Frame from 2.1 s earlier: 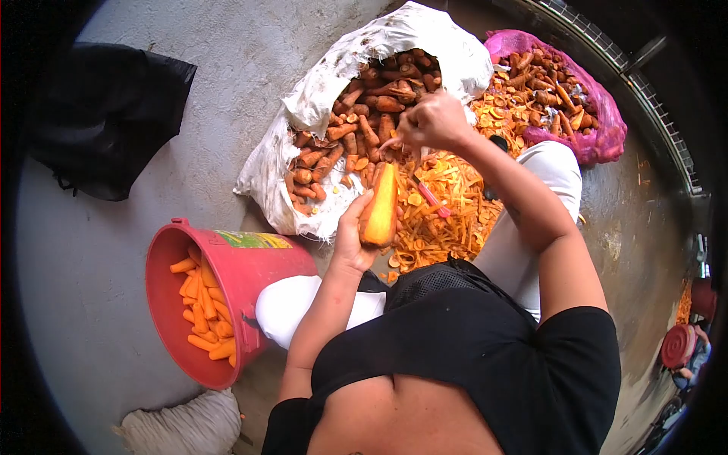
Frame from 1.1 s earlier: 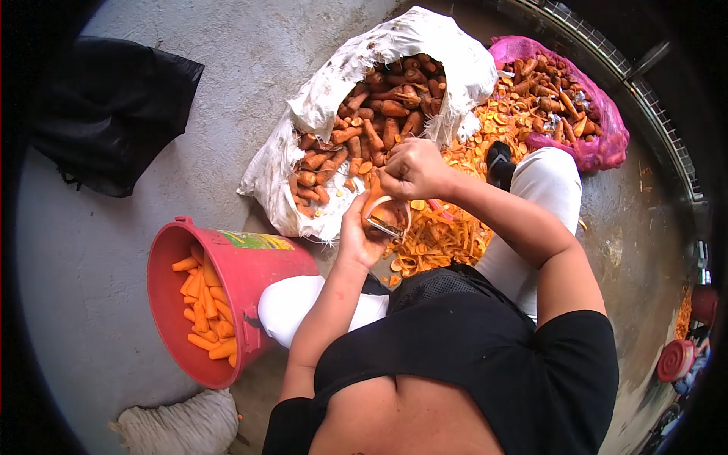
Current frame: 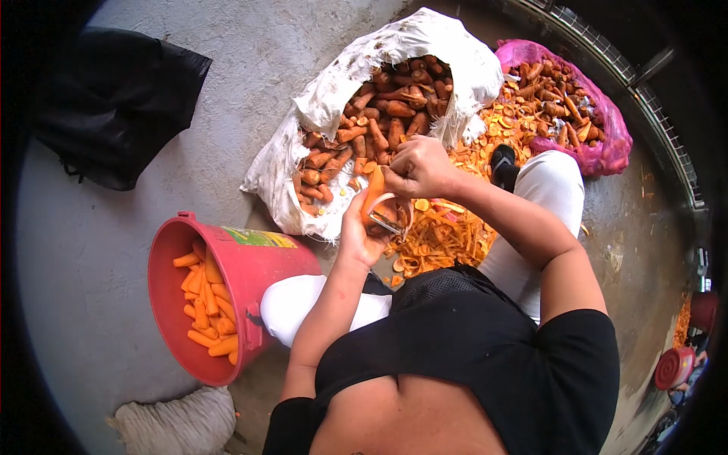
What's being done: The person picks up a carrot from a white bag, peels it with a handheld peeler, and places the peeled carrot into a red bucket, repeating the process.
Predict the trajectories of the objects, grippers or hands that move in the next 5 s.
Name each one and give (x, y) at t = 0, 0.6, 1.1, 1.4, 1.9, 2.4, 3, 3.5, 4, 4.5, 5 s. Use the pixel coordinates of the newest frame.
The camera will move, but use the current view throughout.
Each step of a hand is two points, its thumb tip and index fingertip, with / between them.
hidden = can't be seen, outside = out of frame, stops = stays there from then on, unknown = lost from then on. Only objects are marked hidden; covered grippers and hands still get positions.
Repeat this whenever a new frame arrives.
pale pink Y-shaped peeler: (392, 201) (414, 126) (391, 206) (394, 199) (404, 161) (409, 138) (426, 121) (389, 202) (398, 172) (400, 152) (390, 203)
right hand: (389, 174)/(405, 177) (421, 112)/(431, 125) (390, 180)/(411, 183) (394, 173)/(407, 177) (400, 136)/(411, 150) (412, 116)/(416, 133) (430, 102)/(440, 115) (387, 174)/(404, 179) (401, 146)/(413, 160) (403, 128)/(411, 146) (388, 178)/(405, 180)

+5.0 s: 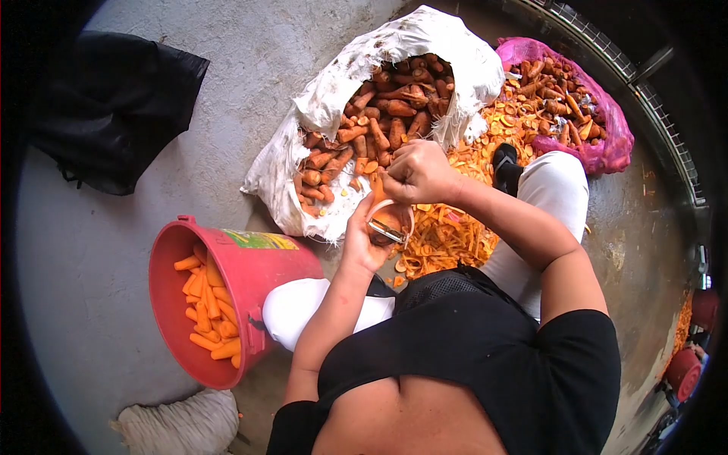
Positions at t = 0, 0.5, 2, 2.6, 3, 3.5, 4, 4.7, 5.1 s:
pale pink Y-shaped peeler: (392, 206) (417, 127) (388, 204) (416, 127) (391, 194) (401, 167) (393, 185) (421, 122) (390, 206)
right hand: (391, 180)/(408, 182) (423, 109)/(435, 124) (386, 177)/(400, 178) (424, 111)/(433, 125) (390, 164)/(403, 171) (400, 142)/(411, 157) (390, 155)/(405, 166) (424, 107)/(436, 120) (387, 178)/(404, 181)

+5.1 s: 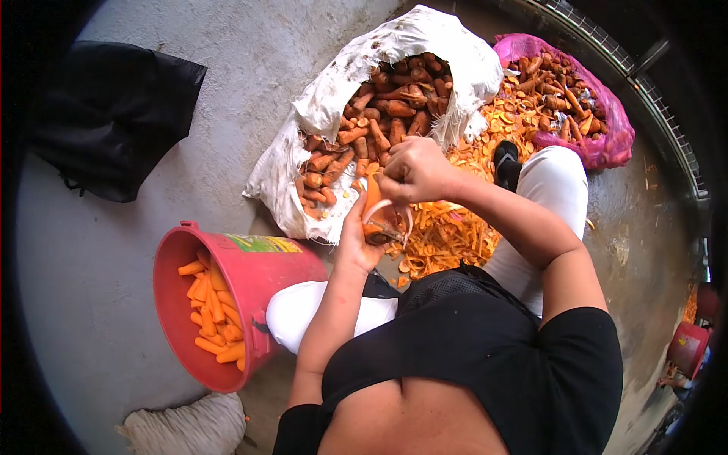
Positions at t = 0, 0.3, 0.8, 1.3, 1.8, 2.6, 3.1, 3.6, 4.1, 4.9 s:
pale pink Y-shaped peeler: (390, 207) (390, 207) (397, 145) (388, 202) (388, 164) (410, 130) (393, 207) (401, 141) (393, 159) (397, 154)
right hand: (386, 179)/(403, 181) (387, 170)/(403, 178) (399, 123)/(408, 141) (382, 172)/(395, 179) (389, 139)/(400, 155) (420, 117)/(427, 129) (388, 175)/(408, 182) (406, 125)/(413, 140) (397, 136)/(406, 149) (397, 130)/(410, 144)

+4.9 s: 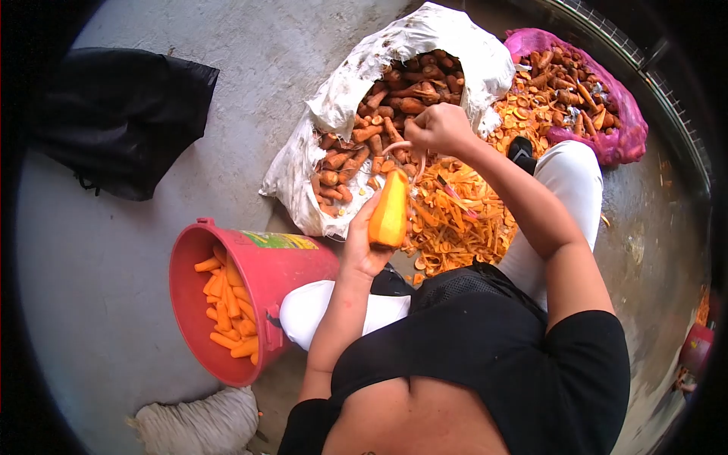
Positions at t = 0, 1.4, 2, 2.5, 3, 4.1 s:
large thick carrot: (389, 212) (388, 184) (354, 190) (334, 170) (324, 200) (387, 215)
pale pink Y-shaped peeler: (408, 149) (442, 194) (447, 201) (455, 183) (464, 168) (418, 169)
small knife with pink handle: (456, 199) hidden hidden hidden hidden (377, 259)
left hand: (371, 193)/(397, 194) (388, 175)/(394, 166) (332, 171)/(360, 176) (342, 179)/(335, 147) (309, 188)/(320, 184) (377, 219)/(380, 211)
right hand: (407, 125)/(421, 139) (451, 197)/(458, 192) (457, 207)/(464, 198) (457, 193)/(466, 192) (464, 174)/(470, 169) (411, 174)/(408, 185)

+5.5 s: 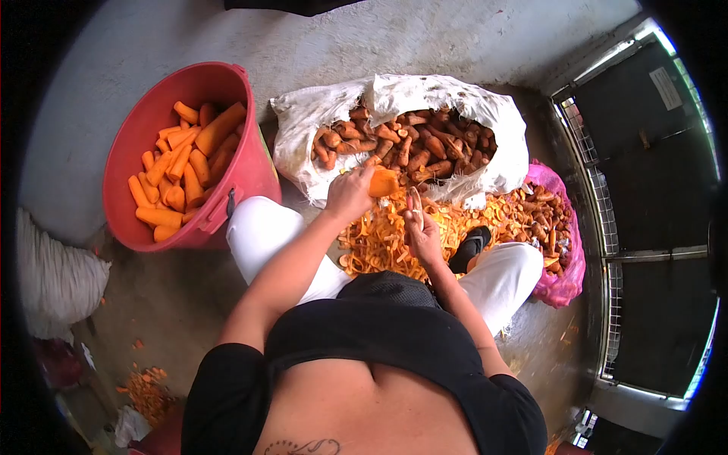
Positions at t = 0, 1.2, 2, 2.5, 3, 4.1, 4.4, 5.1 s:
large thick carrot: (373, 182) (373, 179) (372, 179) (372, 182) (377, 184) (374, 187) (370, 192) (358, 223)
left hand: (363, 191)/(369, 171) (361, 190)/(368, 163) (361, 185)/(371, 164) (364, 191)/(372, 169) (369, 196)/(373, 177) (379, 207)/(374, 189) (384, 214)/(387, 204) (361, 249)/(383, 246)
right hand: (406, 214)/(401, 216) (404, 208)/(399, 218) (406, 206)/(397, 200) (408, 204)/(398, 222) (405, 206)/(396, 216) (411, 209)/(405, 222) (414, 212)/(412, 224) (420, 209)/(420, 217)

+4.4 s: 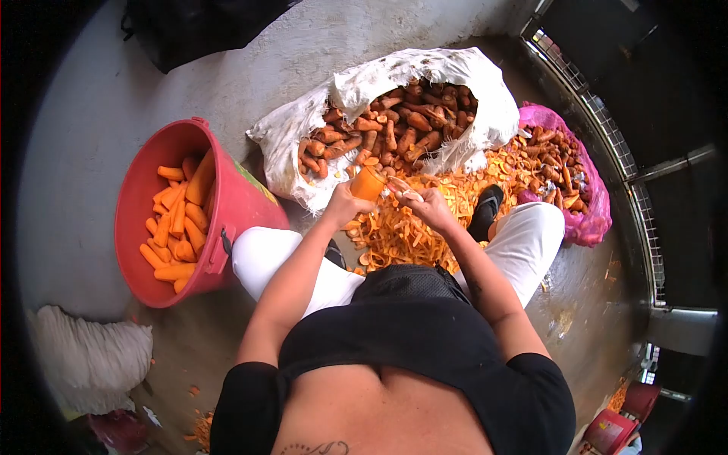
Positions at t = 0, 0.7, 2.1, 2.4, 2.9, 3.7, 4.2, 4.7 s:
large thick carrot: (365, 187) (363, 220) (138, 168) (178, 270) stops
pale pink Y-shaped peeler: (405, 191) (407, 180) (437, 207) (439, 209) (438, 216) (420, 208) (413, 186) (370, 162)
small knife with pink handle: (391, 184) (395, 177) (434, 211) (435, 210) (436, 218) hidden hidden hidden
left hand: (370, 206)/(372, 195) (353, 247)/(376, 238) (117, 171)/(143, 151) (194, 134)/(227, 119) (264, 126)/(274, 127) (307, 106)/(312, 113) (295, 111)/(301, 116) (291, 115)/(297, 118)
right hand: (399, 194)/(404, 207) (410, 188)/(414, 196) (430, 215)/(439, 223) (432, 217)/(440, 225) (433, 222)/(443, 230) (423, 212)/(432, 212) (410, 188)/(419, 184) (375, 165)/(382, 163)

